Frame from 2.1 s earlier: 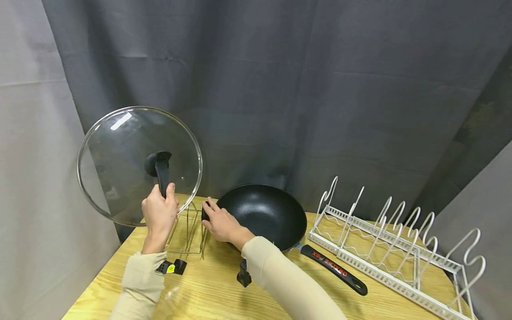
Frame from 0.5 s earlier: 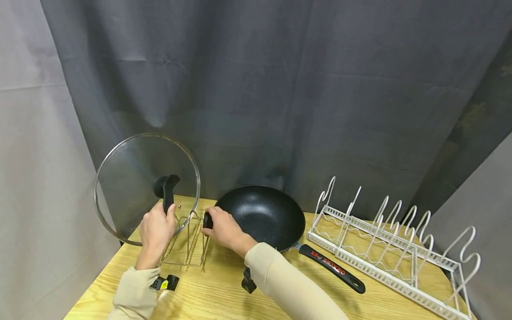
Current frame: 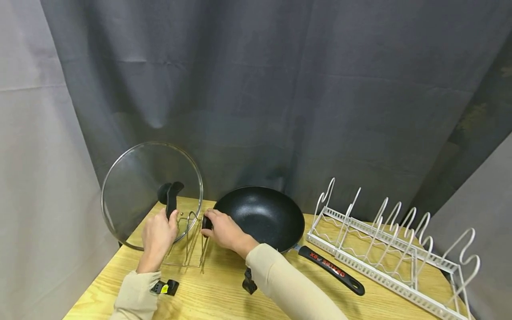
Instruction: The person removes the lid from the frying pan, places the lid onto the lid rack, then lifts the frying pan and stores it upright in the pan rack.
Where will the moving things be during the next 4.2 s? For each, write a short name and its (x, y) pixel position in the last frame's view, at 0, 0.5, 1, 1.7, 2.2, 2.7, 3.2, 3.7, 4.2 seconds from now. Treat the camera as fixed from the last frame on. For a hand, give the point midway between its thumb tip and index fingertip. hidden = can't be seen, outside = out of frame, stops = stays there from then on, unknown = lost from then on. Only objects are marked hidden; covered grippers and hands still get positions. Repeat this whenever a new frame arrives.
glass lid with black handle: (152, 196) (155, 201) (155, 205) (152, 207) stops

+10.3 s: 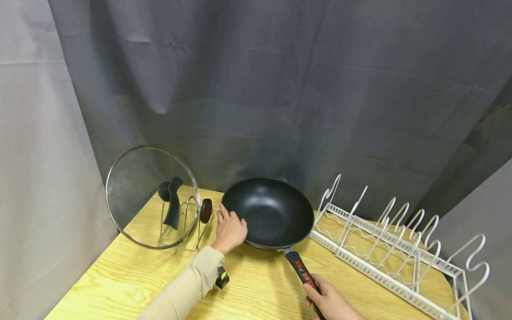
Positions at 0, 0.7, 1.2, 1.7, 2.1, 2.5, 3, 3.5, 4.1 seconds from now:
left hand: (246, 214) (246, 210) (245, 208) (244, 206) (258, 210) (275, 240) (287, 265) (296, 259) (298, 251)
right hand: (307, 279) (300, 281) (294, 280) (290, 281) (289, 283) (290, 286) stops

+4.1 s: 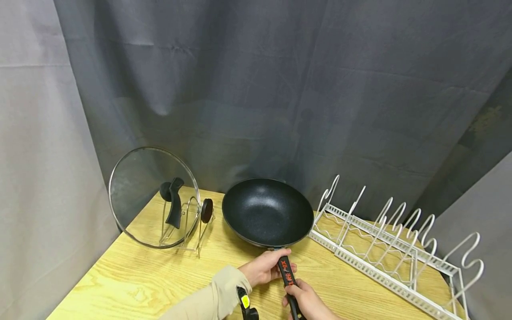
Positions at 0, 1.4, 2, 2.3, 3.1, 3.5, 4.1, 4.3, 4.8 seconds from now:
black frying pan: (268, 213) (267, 212) (266, 212) (267, 210) (264, 196) (262, 186) (265, 173) (268, 169) (276, 165)
left hand: (298, 250) (296, 247) (295, 246) (295, 244) (294, 235) (293, 229) (298, 226) (300, 226) (304, 227)
right hand: (292, 285) (285, 288) (287, 287) (285, 286) (286, 282) (288, 279) (288, 272) stops

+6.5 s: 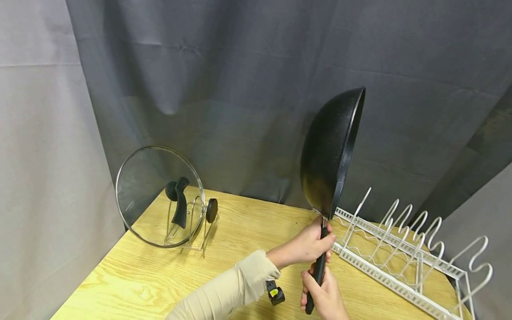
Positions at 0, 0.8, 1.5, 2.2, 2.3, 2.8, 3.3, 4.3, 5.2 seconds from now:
black frying pan: (330, 155) (361, 165) (369, 173) (368, 182) (369, 184) (369, 188) (367, 194) (359, 201) (361, 198)
left hand: (339, 234) (353, 242) (355, 245) (358, 252) (359, 254) (361, 256) (358, 260) (355, 260) (358, 251)
right hand: (311, 270) (319, 273) (322, 275) (326, 279) (326, 279) (328, 281) (328, 283) (327, 283) (327, 273)

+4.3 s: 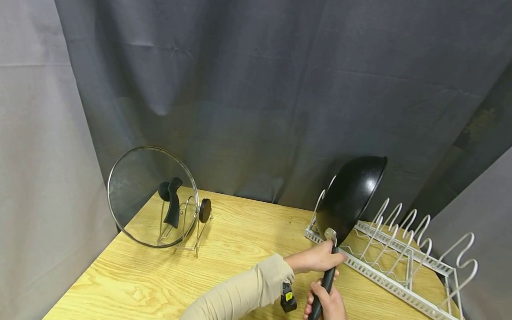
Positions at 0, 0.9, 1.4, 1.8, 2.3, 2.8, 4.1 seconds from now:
left hand: (345, 258) (349, 249) (351, 249) (351, 247) (349, 248) (346, 252) (336, 250)
right hand: (318, 281) (318, 271) (320, 270) (319, 270) (316, 275) (313, 277) (318, 278)

